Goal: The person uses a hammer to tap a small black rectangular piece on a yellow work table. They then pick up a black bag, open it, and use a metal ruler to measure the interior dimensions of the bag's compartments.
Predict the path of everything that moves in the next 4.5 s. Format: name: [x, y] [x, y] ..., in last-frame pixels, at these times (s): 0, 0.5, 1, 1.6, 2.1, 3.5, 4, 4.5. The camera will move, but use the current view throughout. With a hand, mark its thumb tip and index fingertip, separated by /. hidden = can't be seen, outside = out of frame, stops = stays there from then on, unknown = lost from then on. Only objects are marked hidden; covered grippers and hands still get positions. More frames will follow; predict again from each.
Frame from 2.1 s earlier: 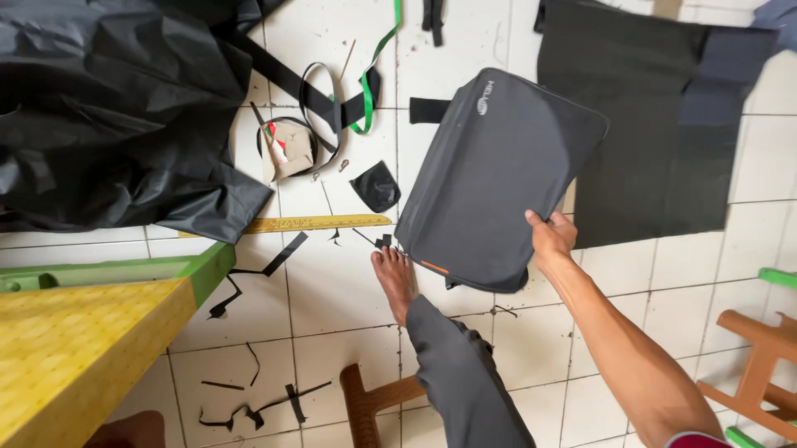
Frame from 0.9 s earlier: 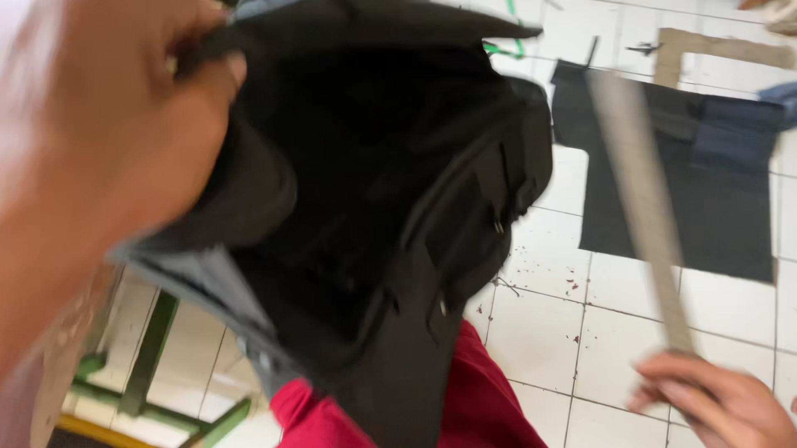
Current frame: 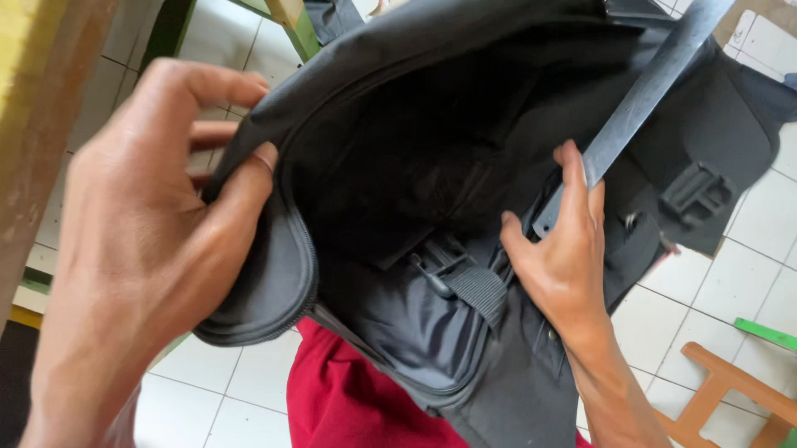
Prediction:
black fabric bag: [461, 212] [481, 184] [447, 156] [447, 177] [446, 191] [449, 183] [406, 159] [432, 178]
metal ruler: [635, 112] [617, 99] [603, 74] outside [553, 64] [598, 308] [620, 305] [640, 302]
left hand: [256, 163]/[263, 115] [226, 140]/[259, 196] [387, 237]/[384, 201] [441, 276]/[457, 234] [439, 284]/[459, 244] [434, 287]/[434, 258] [431, 265]/[446, 227] [475, 286]/[485, 248]
right hand: [514, 222]/[571, 153] [502, 218]/[581, 134] [493, 202]/[578, 105] [788, 351]/outside [627, 180]/[625, 130] [720, 424]/[703, 370] unknown

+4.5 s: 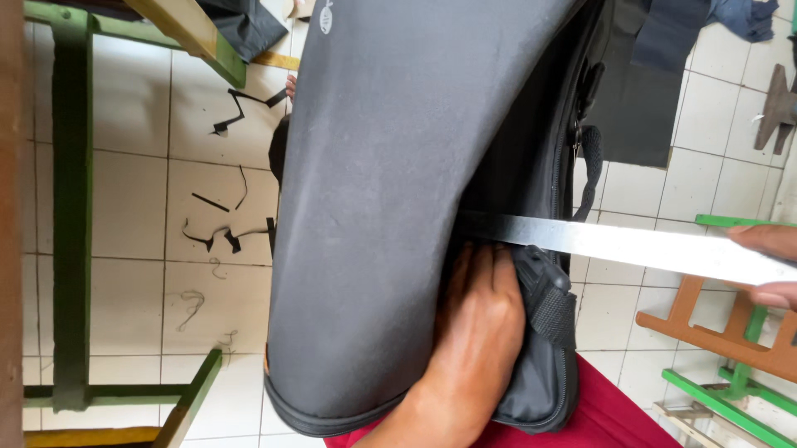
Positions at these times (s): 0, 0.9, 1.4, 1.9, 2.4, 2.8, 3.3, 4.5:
black fabric bag: [430, 199] [420, 198] [437, 194] [445, 195] [443, 191] [455, 212] [457, 215] [528, 198]
metal ruler: [635, 246] [605, 242] [606, 247] [591, 249] [571, 258] [513, 259] [510, 257] [511, 236]
left hand: [503, 294]/[499, 254] [485, 293]/[487, 250] [505, 296]/[500, 255] [499, 292]/[500, 259] [490, 300]/[489, 272] [484, 306]/[478, 285] [481, 301]/[481, 276] [388, 199]/[366, 232]
right hand: [752, 299]/[735, 238] [709, 287]/[669, 215] [684, 288]/[666, 233] [666, 286]/[659, 236] [626, 307]/[612, 246] [583, 334]/[526, 261] [584, 299]/[524, 258] [573, 263]/[520, 234]

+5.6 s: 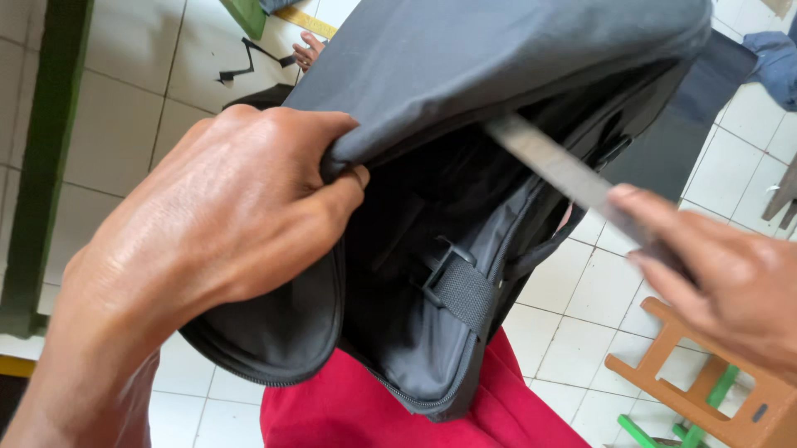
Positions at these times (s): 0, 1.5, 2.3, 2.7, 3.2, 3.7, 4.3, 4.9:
black fabric bag: [436, 174] [463, 179] [434, 192] [456, 168] [443, 156] [460, 167] [464, 162] [461, 158]
metal ruler: [585, 187] [698, 140] [514, 160] [515, 161] [511, 135] [495, 157] [490, 147] [486, 144]
left hand: [339, 184]/[289, 210] [301, 196]/[289, 218] [290, 189]/[302, 187] [299, 173]/[305, 182] [311, 179]/[313, 182] [293, 164]/[301, 163] stops
right hand: [642, 263]/[623, 204] [614, 227]/[666, 190] [563, 204]/[548, 175] [564, 206]/[547, 178] [559, 175]/[543, 141] [539, 202]/[531, 174] [531, 191]/[520, 162] [527, 184]/[515, 157]

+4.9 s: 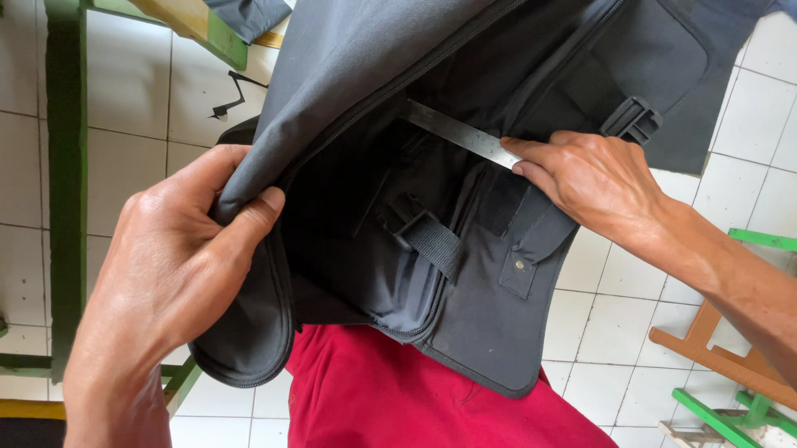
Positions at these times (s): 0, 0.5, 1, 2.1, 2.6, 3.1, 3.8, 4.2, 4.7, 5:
left hand: [268, 207]/[276, 205] [287, 225]/[298, 206] [300, 226]/[309, 203] [300, 221]/[306, 201] [298, 223]/[304, 206] [302, 225]/[306, 208] [299, 223]/[303, 205] [302, 223]/[306, 202] stops

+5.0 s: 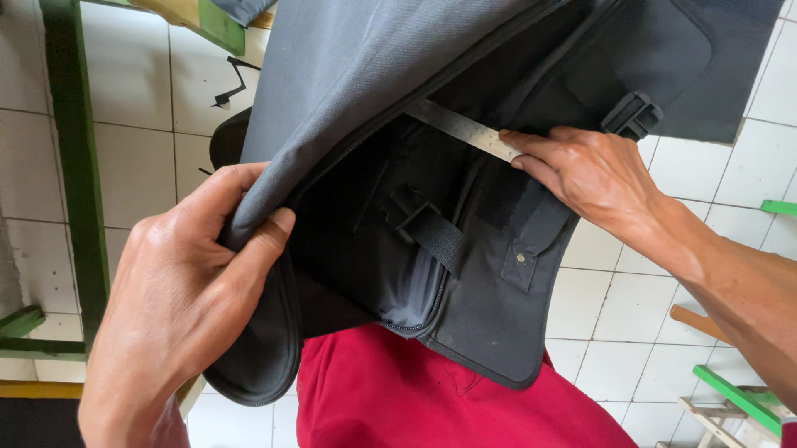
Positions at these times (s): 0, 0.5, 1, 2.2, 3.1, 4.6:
black fabric bag: [430, 162] [429, 160] [429, 163] [414, 144] [403, 147] [363, 159]
metal ruler: [473, 133] [478, 133] [486, 131] [512, 132] [506, 126] [572, 244]
left hand: [279, 229]/[286, 202] [282, 224]/[290, 195] [285, 221]/[291, 195] [286, 220]/[295, 186] [279, 219]/[295, 188] [270, 247]/[286, 217]
right hand: [521, 170]/[506, 142] [524, 167]/[508, 139] [532, 164]/[516, 137] [556, 178]/[548, 148] [557, 174]/[547, 146] [587, 267]/[566, 223]

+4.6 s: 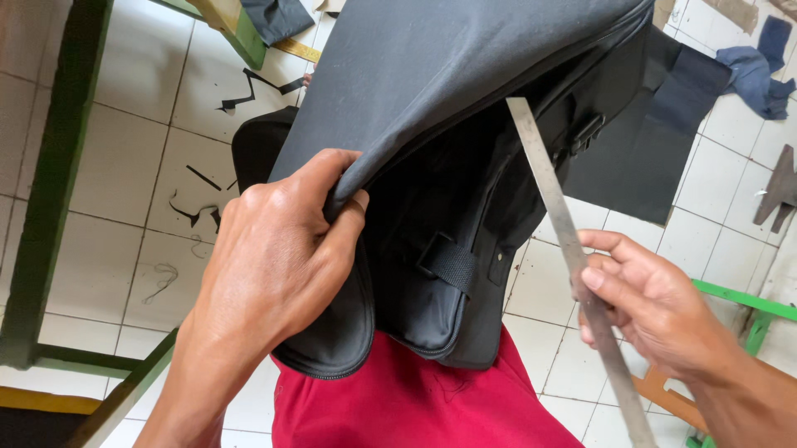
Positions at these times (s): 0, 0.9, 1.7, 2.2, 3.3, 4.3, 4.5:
black fabric bag: [448, 149] [458, 158] [454, 161] [452, 168] [451, 172] [458, 168] [462, 168]
metal ruler: [575, 261] [416, 279] [397, 283] [389, 283] [386, 286] [392, 283] [397, 284]
left hand: [355, 209]/[364, 190] [360, 218]/[373, 191] [364, 229]/[377, 196] [368, 237]/[382, 202] [370, 234]/[381, 200] stops
right hand: [589, 279]/[569, 245] [420, 284]/[424, 241] [410, 278]/[408, 243] [396, 277]/[400, 249] [407, 283]/[389, 241] [398, 275]/[400, 241] [402, 276]/[398, 243]

